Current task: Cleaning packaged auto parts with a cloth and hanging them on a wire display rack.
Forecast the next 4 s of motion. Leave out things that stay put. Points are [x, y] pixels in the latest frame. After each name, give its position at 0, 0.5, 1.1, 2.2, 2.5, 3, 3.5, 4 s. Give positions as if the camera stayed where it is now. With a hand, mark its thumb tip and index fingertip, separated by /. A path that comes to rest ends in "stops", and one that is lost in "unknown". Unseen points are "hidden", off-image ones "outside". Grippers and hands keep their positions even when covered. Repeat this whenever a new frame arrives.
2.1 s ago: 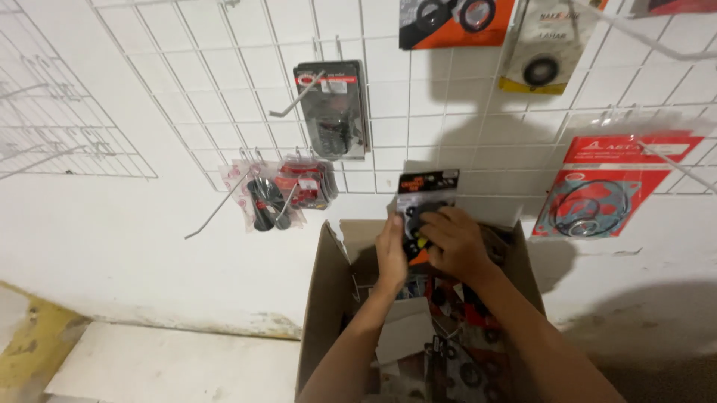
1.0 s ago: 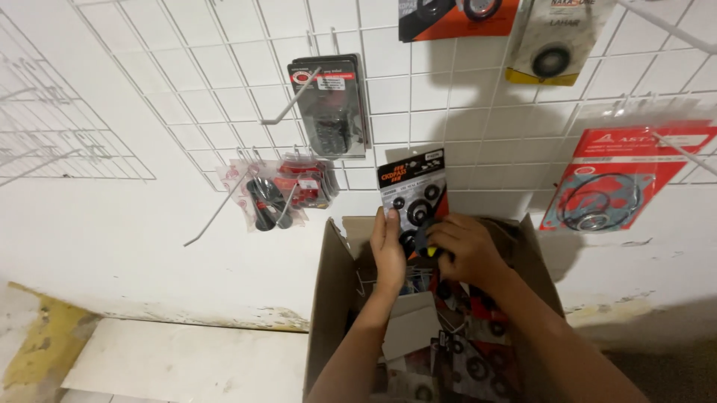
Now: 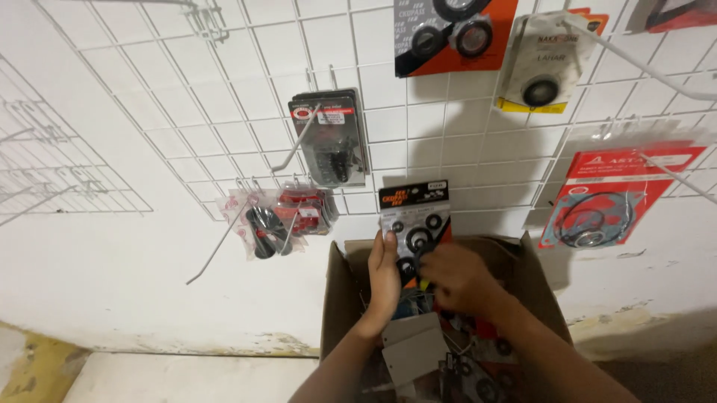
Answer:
black and orange CKDPASS oil seal pack: [417, 234] [413, 246] [425, 260] [405, 244] [407, 245] [416, 251] [417, 254] [428, 254]
dark gray and yellow cloth: [427, 275] [435, 267] [452, 237] [422, 286] [416, 296] [425, 303] [443, 248] [423, 254]
left hand: [391, 231]/[388, 221] [386, 248]/[400, 236] [405, 257]/[412, 242] [378, 238]/[385, 232] [376, 249]/[391, 241] [382, 254]/[397, 244] [387, 252]/[401, 240] [402, 258]/[411, 240]
right hand: [439, 273]/[418, 267] [448, 269]/[434, 258] [462, 242]/[443, 227] [432, 286]/[413, 273] [426, 301]/[411, 290] [431, 307]/[420, 299] [449, 257]/[438, 236] [427, 262]/[415, 233]

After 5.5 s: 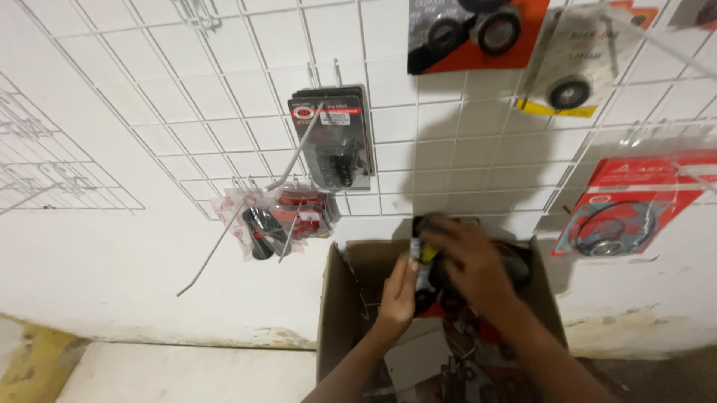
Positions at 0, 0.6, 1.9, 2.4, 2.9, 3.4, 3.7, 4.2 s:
black and orange CKDPASS oil seal pack: [437, 269] [415, 249] [412, 245] [408, 221] [467, 165] outside outside outside
dark gray and yellow cloth: [434, 249] [447, 290] [453, 278] hidden hidden hidden hidden hidden
left hand: [414, 267]/[425, 253] [387, 250]/[394, 228] [379, 246]/[388, 241] [374, 240]/[382, 230] [421, 201]/[432, 144] unknown
right hand: [449, 263]/[426, 235] [444, 273]/[434, 263] [459, 252]/[459, 233] [464, 240]/[446, 228] [553, 159]/[549, 165] outside outside outside

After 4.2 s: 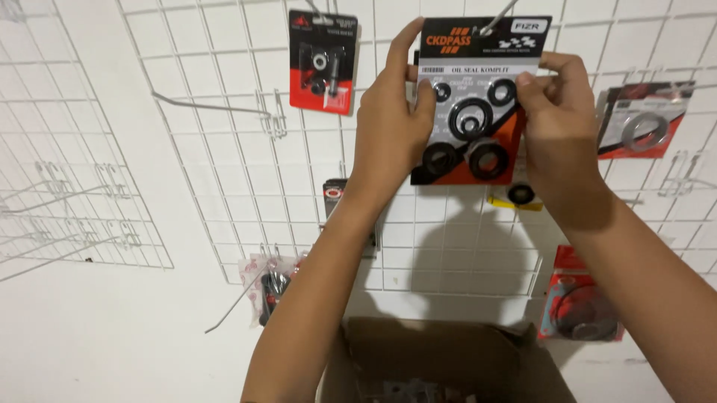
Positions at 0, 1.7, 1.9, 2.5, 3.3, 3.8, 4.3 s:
black and orange CKDPASS oil seal pack: [473, 103] [445, 148] stops
dark gray and yellow cloth: hidden outside outside outside [490, 371] [494, 307] [445, 333]
black blister pack with red stripe: hidden hidden hidden hidden [439, 308] [446, 303] [454, 303]
right hand: [525, 79]/[529, 60] outside outside outside [462, 327]/[464, 304] [500, 309]/[527, 288] [441, 351]/[456, 333]

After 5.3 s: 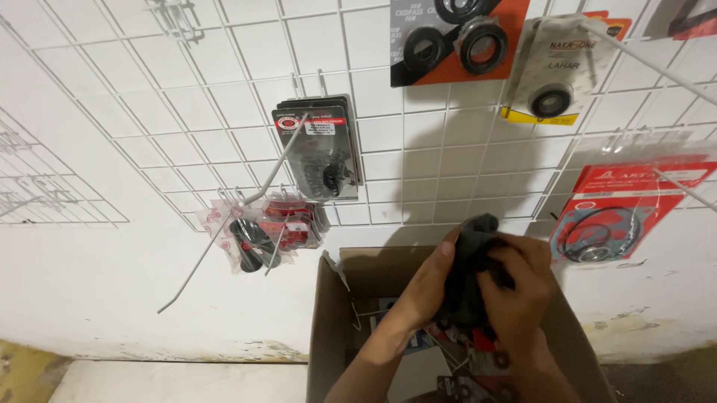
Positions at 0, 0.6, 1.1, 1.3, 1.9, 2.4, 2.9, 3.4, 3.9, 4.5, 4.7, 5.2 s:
dark gray and yellow cloth: [470, 269] [454, 281] [488, 263] [450, 287] [460, 278] [479, 259] [463, 281] [476, 268] [470, 276] [482, 268] [468, 277] [467, 273]
black blister pack with red stripe: [454, 274] [461, 261] [451, 268] [459, 261] [458, 264] [453, 270] [461, 262] [453, 270] [463, 269] [460, 273] [464, 266] [458, 271]
left hand: [450, 244]/[475, 221] [425, 242]/[447, 228] [421, 244]/[437, 234] [427, 242]/[457, 231] [416, 242]/[437, 229] [421, 245]/[431, 233] [441, 244]/[475, 229] [432, 240]/[462, 228] [450, 243]/[486, 237] [438, 243]/[458, 238] [438, 245]/[461, 239] [435, 246]/[448, 243]
right hand: [482, 269]/[487, 251] [456, 285]/[465, 254] [485, 265]/[517, 240] [463, 290]/[454, 257] [468, 287]/[459, 256] [491, 269]/[478, 239] [471, 284]/[463, 258] [485, 271]/[476, 244] [476, 283]/[468, 260] [490, 273]/[479, 245] [480, 283]/[468, 257] [477, 282]/[465, 257]

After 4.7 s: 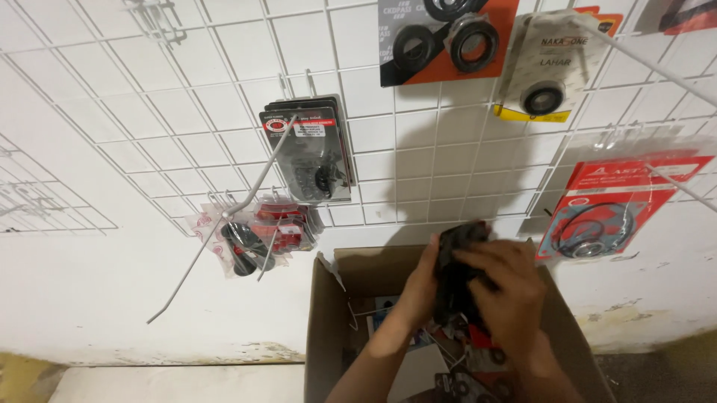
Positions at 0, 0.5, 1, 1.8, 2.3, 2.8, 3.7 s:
dark gray and yellow cloth: [463, 274] [461, 271] [460, 269] [465, 297] [478, 286] [478, 282] [442, 306]
black blister pack with red stripe: [458, 263] [452, 269] [449, 270] [428, 252] [452, 252] [450, 251] [401, 231]
left hand: [432, 243]/[455, 236] [429, 244]/[443, 240] [427, 241]/[454, 236] [418, 229]/[435, 226] [453, 254]/[451, 246] [453, 257]/[453, 247] [393, 234]/[401, 226]
right hand: [474, 280]/[462, 255] [472, 280]/[459, 255] [472, 277]/[458, 247] [460, 262]/[458, 232] [484, 241]/[488, 224] [484, 242]/[496, 221] [450, 264]/[460, 237]

